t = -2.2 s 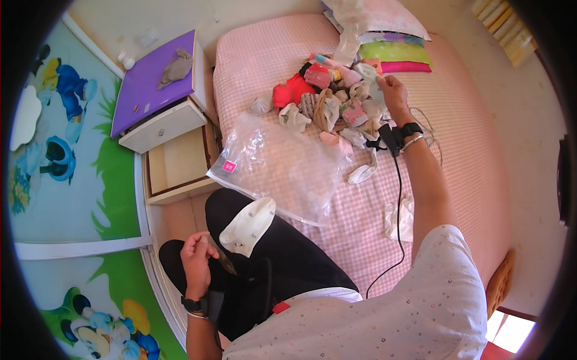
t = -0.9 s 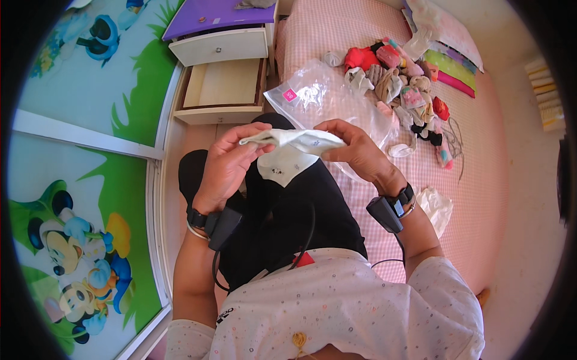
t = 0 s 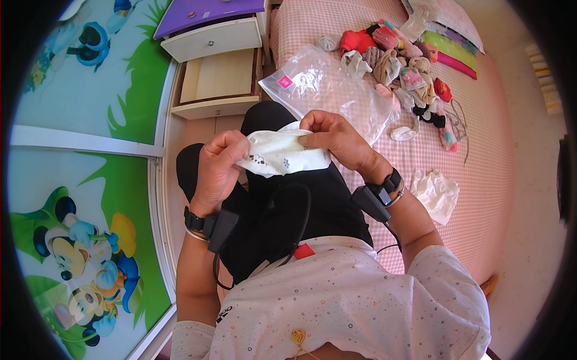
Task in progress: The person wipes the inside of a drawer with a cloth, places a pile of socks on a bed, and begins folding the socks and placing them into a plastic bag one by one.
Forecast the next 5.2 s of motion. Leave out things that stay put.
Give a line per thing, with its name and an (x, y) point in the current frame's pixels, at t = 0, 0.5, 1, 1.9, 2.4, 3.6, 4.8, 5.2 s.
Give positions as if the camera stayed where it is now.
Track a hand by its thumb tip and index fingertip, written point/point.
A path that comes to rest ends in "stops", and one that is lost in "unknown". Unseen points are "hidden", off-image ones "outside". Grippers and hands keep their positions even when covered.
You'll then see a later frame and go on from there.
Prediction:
white patterned sock: (284, 155) (280, 154) (281, 154) (282, 156) (293, 176) (296, 145) (284, 148) (291, 145)
white patterned sock: (292, 129) (292, 129) (292, 129) (292, 129) (292, 129) (288, 138) (287, 147) (296, 144)
left hand: (244, 147)/(237, 156) (264, 149)/(268, 142) (260, 161)/(260, 153) (267, 134)/(267, 138) (278, 186)/(275, 182) (288, 162)/(292, 144) (280, 164)/(258, 132) (279, 150)/(278, 143)
right hand: (301, 145)/(301, 136) (301, 159)/(298, 149) (312, 134)/(306, 132) (305, 128)/(298, 137) (316, 149)/(320, 146) (313, 120)/(315, 121) (300, 130)/(297, 122) (307, 134)/(307, 111)

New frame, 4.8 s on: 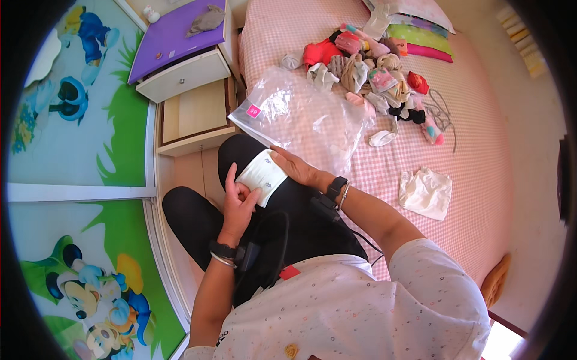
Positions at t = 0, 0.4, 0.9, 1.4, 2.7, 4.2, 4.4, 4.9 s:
left hand: (260, 192)/(235, 165) (254, 181)/(252, 174) (250, 186)/(243, 189) (247, 187)/(243, 190) (243, 180)/(249, 181) (254, 185)/(254, 183) (253, 186)/(254, 185) (243, 180)/(243, 177)
right hand: (274, 156)/(272, 148) (279, 160)/(275, 137) (271, 160)/(269, 147) (280, 158)/(278, 151) (267, 184)/(260, 170) (265, 185)/(263, 174) (267, 179)/(263, 167) (273, 172)/(266, 160)

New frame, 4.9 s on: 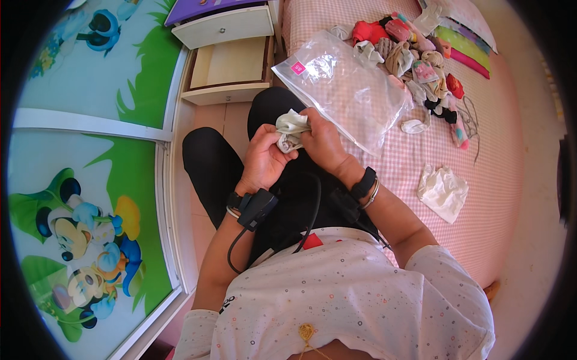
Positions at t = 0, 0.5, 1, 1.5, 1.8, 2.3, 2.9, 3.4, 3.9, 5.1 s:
white patterned sock: (290, 130) (296, 126) (290, 130) (293, 125) (285, 136) (288, 133) (300, 143) (330, 131) (397, 103) (436, 110)
white patterned sock: (290, 130) (296, 126) (290, 130) (293, 125) (285, 136) (288, 133) (300, 143) (330, 131) (397, 103) (436, 110)
clear plastic zip bag: (344, 89) (344, 89) (344, 89) (344, 89) (344, 89) (344, 89) (344, 89) (344, 89) (344, 89) (374, 104)
left hand: (276, 131)/(276, 129) (289, 129)/(291, 120) (276, 121)/(287, 122) (268, 124)/(279, 124) (263, 122)/(273, 126) (268, 123)/(276, 127) (299, 144)/(296, 134) (313, 134)/(316, 118) (310, 123)/(313, 119) (322, 118)/(336, 99)
right hand: (307, 131)/(303, 118) (307, 127)/(300, 118) (305, 129)/(292, 124) (304, 127)/(293, 113) (295, 135)/(283, 122) (296, 130)/(286, 119) (299, 123)/(295, 134) (321, 131)/(316, 129) (388, 102)/(395, 97) (431, 106)/(424, 107)

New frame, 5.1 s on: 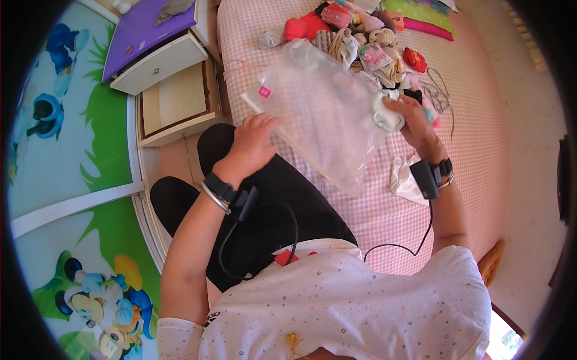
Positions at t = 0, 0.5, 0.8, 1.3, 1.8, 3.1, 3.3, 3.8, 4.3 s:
white patterned sock: (388, 111) (422, 84) (425, 96) (355, 166) (363, 118) (278, 83) (252, 83) stops
white patterned sock: (388, 111) (422, 84) (425, 96) (355, 166) (363, 118) (278, 83) (252, 83) stops
clear plastic zip bag: (320, 112) (343, 107) (325, 62) (301, 68) (315, 97) (297, 96) (293, 93) (293, 107) (284, 115)
left hand: (269, 141)/(279, 118) (297, 139)/(299, 134) (324, 129)/(314, 129) (323, 153)/(323, 134) (329, 133)/(313, 136) (317, 141)/(313, 141) (320, 140)/(314, 140) (290, 129)/(289, 120) (294, 156)/(292, 145)
right hand: (385, 99)/(379, 100) (431, 74)/(414, 68) (437, 84)/(412, 69) (347, 150)/(337, 139) (362, 109)/(368, 101) (280, 85)/(289, 78) (280, 87)/(285, 76) (278, 94)/(277, 86) (266, 126)/(260, 120)

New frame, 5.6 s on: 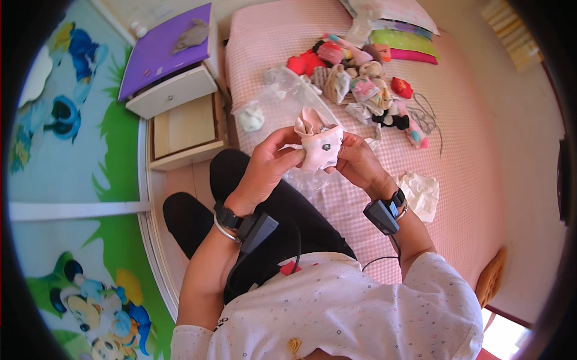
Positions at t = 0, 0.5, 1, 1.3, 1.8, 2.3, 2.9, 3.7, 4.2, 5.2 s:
pink cartoon sock: (317, 139) (275, 174) (253, 183) (224, 186) (222, 178) (222, 194) (217, 200) (236, 182) (210, 180) (210, 180)
pink cartoon sock: (320, 148) (288, 178) (268, 179) (288, 170) (303, 186) (288, 214) (274, 215) (287, 186) (302, 186) (289, 174)
left hand: (302, 150)/(304, 132) (272, 187)/(272, 174) (253, 181)/(254, 170) (214, 181)/(224, 161) (211, 171)/(224, 157) (204, 188)/(210, 177) (199, 193)/(205, 183) (214, 177)/(217, 176) (201, 183)/(202, 179) (246, 187)/(244, 181)
right hand: (331, 146)/(319, 135) (298, 165)/(291, 158) (276, 174)/(276, 166) (298, 163)/(291, 159) (309, 173)/(303, 171) (288, 202)/(281, 203) (273, 205)/(264, 203) (287, 172)/(277, 171) (298, 177)/(295, 176) (289, 163)/(284, 163)

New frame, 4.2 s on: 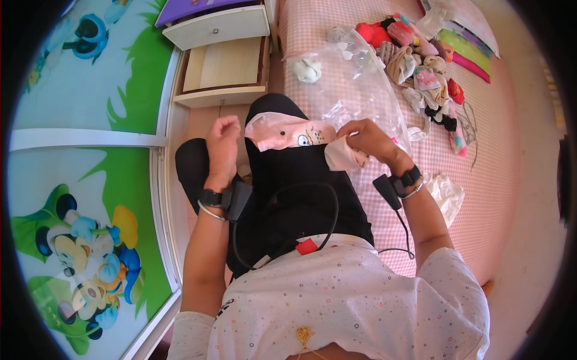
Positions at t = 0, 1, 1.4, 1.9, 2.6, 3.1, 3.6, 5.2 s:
pink cartoon sock: (344, 154) (339, 137) (326, 124) (301, 133) (299, 116) (311, 120) (302, 120) (306, 134)
left hand: (237, 123)/(239, 119) (288, 138)/(288, 132) (313, 131)/(299, 111) (284, 120)/(298, 116) (290, 116)/(298, 96) (260, 125)/(268, 119) (252, 121)/(259, 96) (246, 126)/(254, 120)
right hand: (345, 143)/(340, 142) (343, 125)/(337, 124) (332, 115)/(331, 109) (311, 125)/(313, 122) (326, 134)/(328, 110) (357, 98)/(346, 95) (353, 104)/(344, 103) (373, 120)/(356, 118)

